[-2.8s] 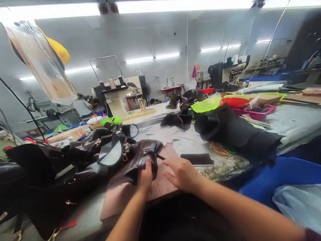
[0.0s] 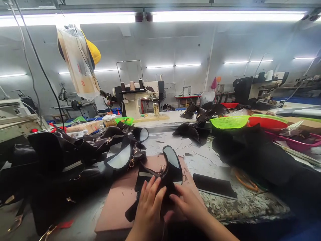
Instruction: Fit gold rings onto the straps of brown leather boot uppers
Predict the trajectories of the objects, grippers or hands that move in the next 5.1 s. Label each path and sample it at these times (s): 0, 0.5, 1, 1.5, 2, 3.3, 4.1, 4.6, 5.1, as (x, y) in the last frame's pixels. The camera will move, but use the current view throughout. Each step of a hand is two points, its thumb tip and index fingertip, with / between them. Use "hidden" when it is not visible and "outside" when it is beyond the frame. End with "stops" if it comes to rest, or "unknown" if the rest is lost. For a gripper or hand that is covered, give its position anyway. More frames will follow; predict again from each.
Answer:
dark brown leather boot upper with straps and gold clasp: (160, 184) (161, 179) (164, 210) (160, 215) (159, 226) (170, 234) (192, 235) (172, 231) (169, 233)
left hand: (161, 203)/(165, 188) (82, 197)/(89, 179) (144, 173)/(131, 160) (124, 204)/(122, 206) outside/(123, 237) (155, 240)/outside unknown
right hand: (170, 194)/(168, 194) (188, 172)/(182, 166) (181, 204)/(167, 219) (199, 219)/(199, 199) (210, 181)/(208, 174) (217, 183)/(212, 183) outside outside outside

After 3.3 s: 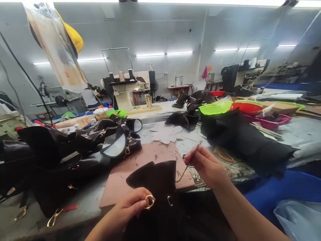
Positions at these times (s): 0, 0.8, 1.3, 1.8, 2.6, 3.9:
dark brown leather boot upper with straps and gold clasp: (160, 193) (174, 189) (161, 192) (159, 194) (155, 194) (154, 188)
right hand: (195, 153)/(192, 155) (218, 237)/(215, 219) (160, 206)/(160, 205) (160, 206)/(153, 207) (174, 189)/(175, 189) (165, 201)/(163, 207)

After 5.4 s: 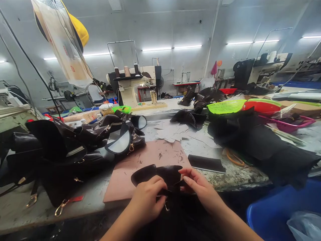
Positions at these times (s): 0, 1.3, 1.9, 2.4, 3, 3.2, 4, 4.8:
dark brown leather boot upper with straps and gold clasp: (163, 191) (162, 188) (163, 190) (162, 189) (161, 184) (162, 184) (162, 187) (162, 189)
left hand: (161, 198)/(167, 196) (162, 198)/(172, 195) (165, 198)/(165, 195) (163, 198)/(163, 200) (163, 194)/(162, 195) (161, 194)/(161, 191) (163, 200)/(163, 207) (163, 199)/(162, 210)
right hand: (182, 176)/(179, 173) (175, 187)/(176, 190) (175, 195)/(172, 190) (173, 192)/(173, 192) (167, 183)/(170, 188) (167, 183)/(171, 188) (176, 192)/(177, 194) (173, 198)/(174, 197)

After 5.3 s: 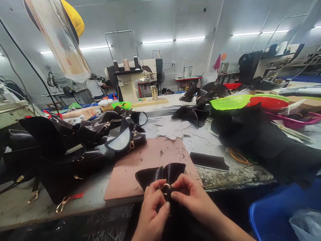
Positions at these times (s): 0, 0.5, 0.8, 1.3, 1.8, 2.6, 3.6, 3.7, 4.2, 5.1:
dark brown leather boot upper with straps and gold clasp: (164, 189) (165, 189) (164, 190) (163, 194) (157, 157) (163, 169) (159, 172) (158, 174) (159, 181) (159, 181)
narrow black reinforcement strip: hidden hidden hidden hidden (208, 162) (174, 194) (126, 183) (136, 181) (143, 189) (147, 193)
left hand: (166, 201)/(164, 213) (165, 207)/(156, 216) (161, 204)/(158, 217) (165, 165)/(162, 166) (159, 181)/(166, 181) (174, 192)/(173, 201) (108, 190)/(105, 185) (122, 191)/(120, 186) (136, 200)/(142, 185) (143, 203)/(145, 191)
right hand: (171, 194)/(175, 190) (171, 196)/(176, 188) (176, 191)/(177, 188) (188, 177)/(188, 176) (199, 162)/(195, 159) (176, 199)/(176, 203) (174, 199)/(164, 200) (164, 186)/(154, 182) (148, 190)/(152, 193) (154, 190)/(158, 193)

